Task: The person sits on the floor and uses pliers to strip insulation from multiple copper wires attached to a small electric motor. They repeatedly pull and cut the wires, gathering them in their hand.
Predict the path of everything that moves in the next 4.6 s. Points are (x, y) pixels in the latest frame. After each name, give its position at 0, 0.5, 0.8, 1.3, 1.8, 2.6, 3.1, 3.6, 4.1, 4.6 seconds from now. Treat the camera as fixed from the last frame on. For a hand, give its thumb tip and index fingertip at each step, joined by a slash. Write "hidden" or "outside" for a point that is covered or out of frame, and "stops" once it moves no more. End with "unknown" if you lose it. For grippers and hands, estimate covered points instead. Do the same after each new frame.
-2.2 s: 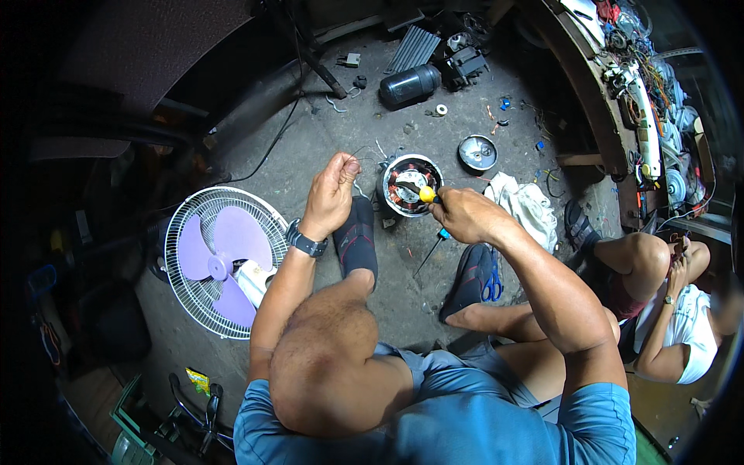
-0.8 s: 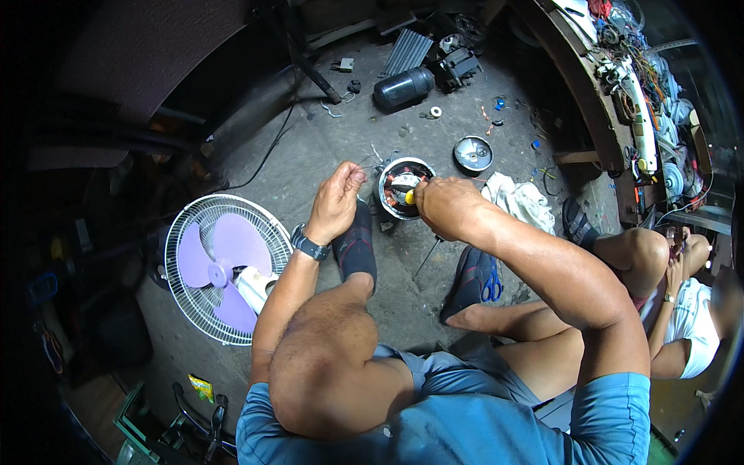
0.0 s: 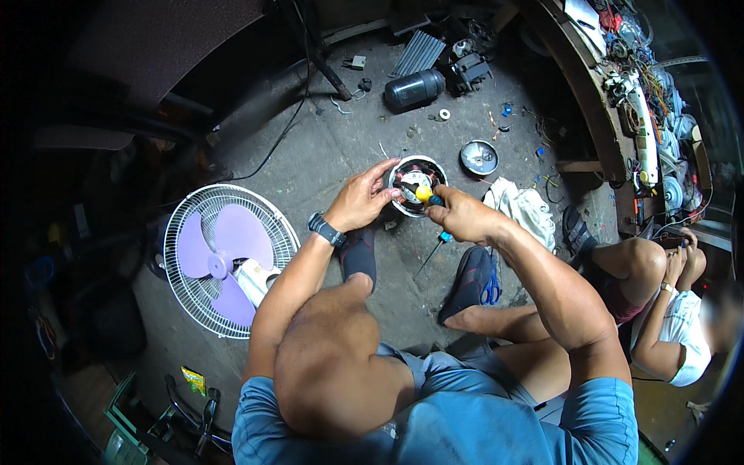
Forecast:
left hand: (397, 192)/(397, 161) (399, 189)/(400, 161) (389, 179)/(394, 164) (394, 184)/(394, 166) stops
right hand: (430, 215)/(437, 204) (434, 227)/(436, 214) (434, 221)/(433, 218) (437, 217)/(437, 221) (434, 212)/(438, 212) (433, 209)/(440, 220) stops

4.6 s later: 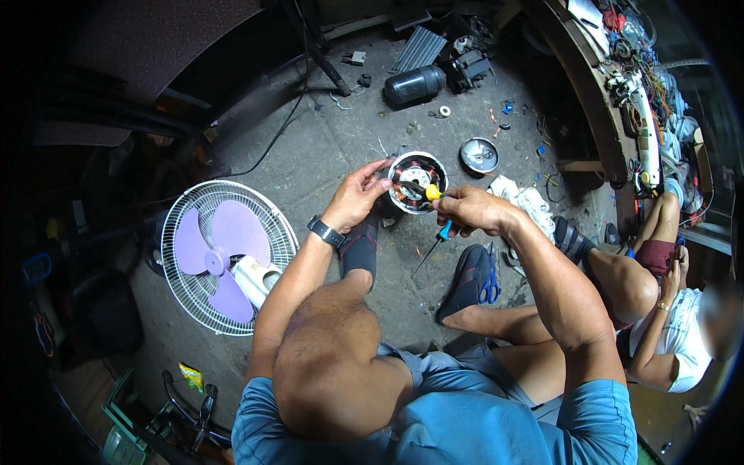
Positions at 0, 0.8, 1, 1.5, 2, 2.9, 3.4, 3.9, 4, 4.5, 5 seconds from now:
yellow and blue long-nose pliers: (432, 194) (436, 198) (447, 207) (442, 207) (450, 209) (446, 206) (452, 210) (491, 199) (487, 197) (441, 211) (450, 209)
bundle of thin copper wires: (377, 171) (380, 171) (377, 175) (408, 243) (403, 233) (419, 242) (395, 198) (391, 178) (349, 167) (357, 169) (365, 176)
left hand: (392, 182)/(392, 163) (394, 181)/(393, 166) (387, 186)/(387, 170) (404, 239)/(414, 220) (407, 234)/(402, 232) (413, 246)/(427, 233) (395, 204)/(400, 191) (387, 179)/(391, 187) (338, 157)/(348, 170) (362, 174)/(366, 181) (369, 179)/(371, 186)
right hand: (434, 203)/(438, 218) (438, 212)/(448, 216) (451, 221)/(462, 220) (452, 219)/(464, 218) (456, 222)/(469, 222) (451, 207)/(454, 225) (459, 216)/(462, 231) (504, 208)/(492, 225) (489, 215)/(485, 221) (447, 204)/(450, 224) (452, 210)/(458, 226)

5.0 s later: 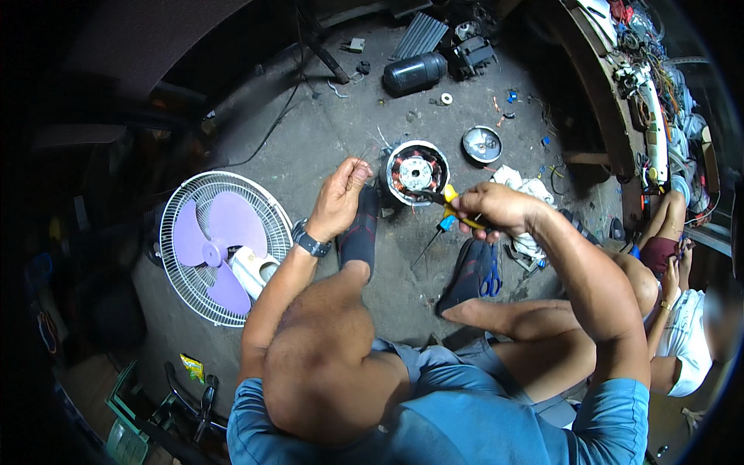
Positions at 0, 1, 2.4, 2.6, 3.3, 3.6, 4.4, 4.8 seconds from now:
yellow and blue long-nose pliers: (450, 200) (479, 188) (443, 197) (445, 205) (445, 196) (437, 197) (432, 180) (429, 170)
bundle of thin copper wires: (362, 165) (360, 185) (378, 161) (375, 161) (376, 164) (370, 165) (341, 167) (327, 168)
left hand: (365, 168)/(368, 176) (328, 151)/(346, 167) (379, 166)/(386, 173) (377, 169)/(384, 176) (378, 170)/(384, 176) (374, 171)/(379, 174) (354, 146)/(363, 151) (320, 146)/(333, 150)
right hand: (452, 201)/(458, 217) (489, 193)/(477, 212) (445, 187)/(456, 204) (448, 203)/(455, 221) (447, 210)/(458, 208) (450, 220)/(447, 184) (272, 147)/(271, 134) (406, 196)/(427, 176)

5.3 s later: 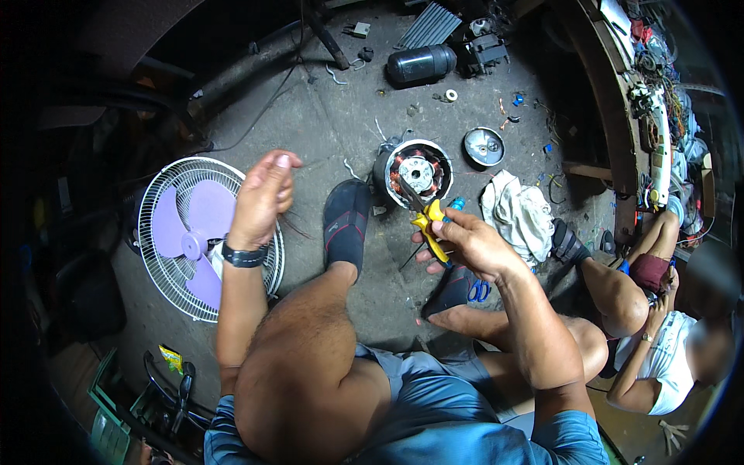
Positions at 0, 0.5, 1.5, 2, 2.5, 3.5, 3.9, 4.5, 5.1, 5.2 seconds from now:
yellow and blue long-nose pliers: (428, 216) (426, 208) (422, 205) (425, 204) (423, 203) (423, 203) (423, 209) (417, 203) (446, 213) (446, 231)
bundle of thin copper wires: (286, 186) (324, 165) (337, 160) hidden hidden (377, 160) stops
left hand: (285, 157)/(298, 165) (325, 163)/(336, 172) (340, 166)/(347, 174) unknown
right hand: (436, 223)/(423, 222) (440, 210)/(422, 217) (440, 206)/(416, 216) (442, 205)/(419, 216) (440, 206)/(418, 216) (432, 210)/(421, 215) (434, 214)/(420, 219) (427, 207)/(414, 217) (451, 226)/(441, 228) (456, 238)/(445, 240)

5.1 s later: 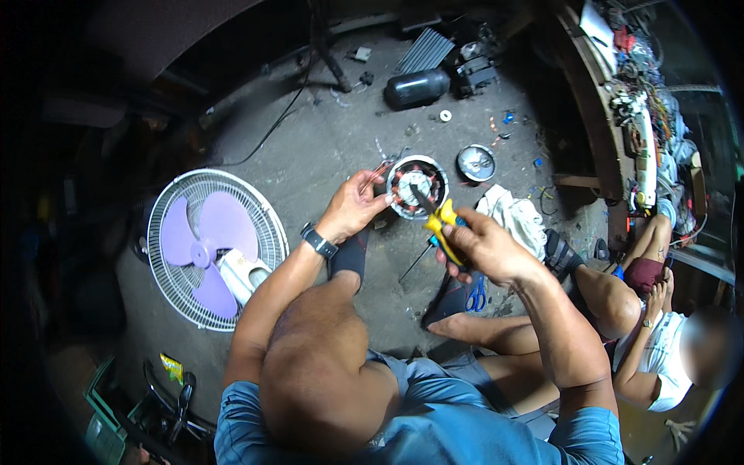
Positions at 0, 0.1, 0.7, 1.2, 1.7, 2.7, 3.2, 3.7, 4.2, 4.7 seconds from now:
yellow and blue long-nose pliers: (441, 219) (441, 234) (486, 217) (419, 222) (414, 218) (426, 221) (482, 225) (425, 222) (420, 217) (420, 213)
bundle of thin copper wires: (375, 174) (376, 172) (342, 164) (329, 164) (368, 173) (376, 174) (396, 165) (327, 158) (346, 157) (346, 159)
left hand: (391, 198)/(383, 182) (391, 199)/(388, 180) (339, 151)/(350, 166) (335, 153)/(334, 156) (376, 187)/(372, 179) (379, 192)/(376, 178) (402, 160)/(394, 168) (329, 147)/(337, 161) (350, 161)/(349, 173) (350, 164)/(349, 176)
right hand: (445, 230)/(436, 232) (450, 240)/(440, 243) (498, 240)/(471, 224) (429, 221)/(417, 236) (427, 217)/(413, 233) (436, 224)/(425, 232) (502, 234)/(472, 237) (433, 225)/(421, 233) (431, 216)/(419, 228) (431, 212)/(418, 224)

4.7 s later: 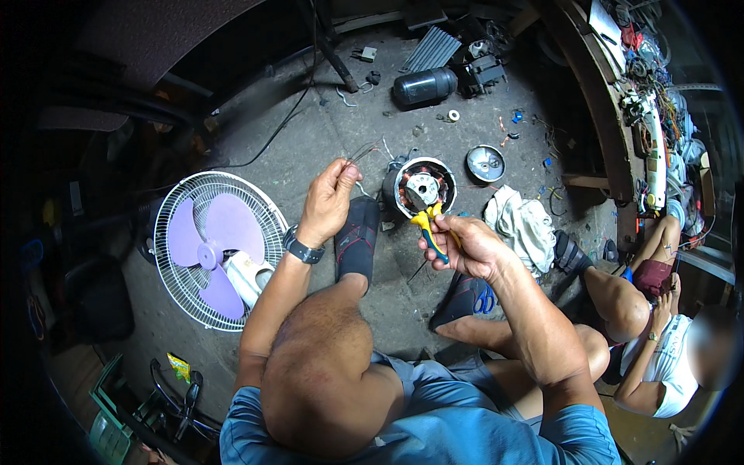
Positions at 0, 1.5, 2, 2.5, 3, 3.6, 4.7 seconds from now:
yellow and blue long-nose pliers: (427, 217) (427, 220) (421, 224) (420, 222) (421, 223) (423, 216) (453, 228)
bundle of thin copper wires: (351, 163) (377, 178) (377, 178) (375, 177) (373, 176) (371, 176) (380, 182)
left hand: (355, 168)/(355, 179) (392, 196)/(385, 190) stops
right hand: (437, 216)/(424, 229) (437, 223)/(429, 234) (434, 224)/(427, 238) (433, 221)/(427, 236) (432, 223)/(426, 235) (434, 215)/(432, 227) (460, 242)/(468, 232)

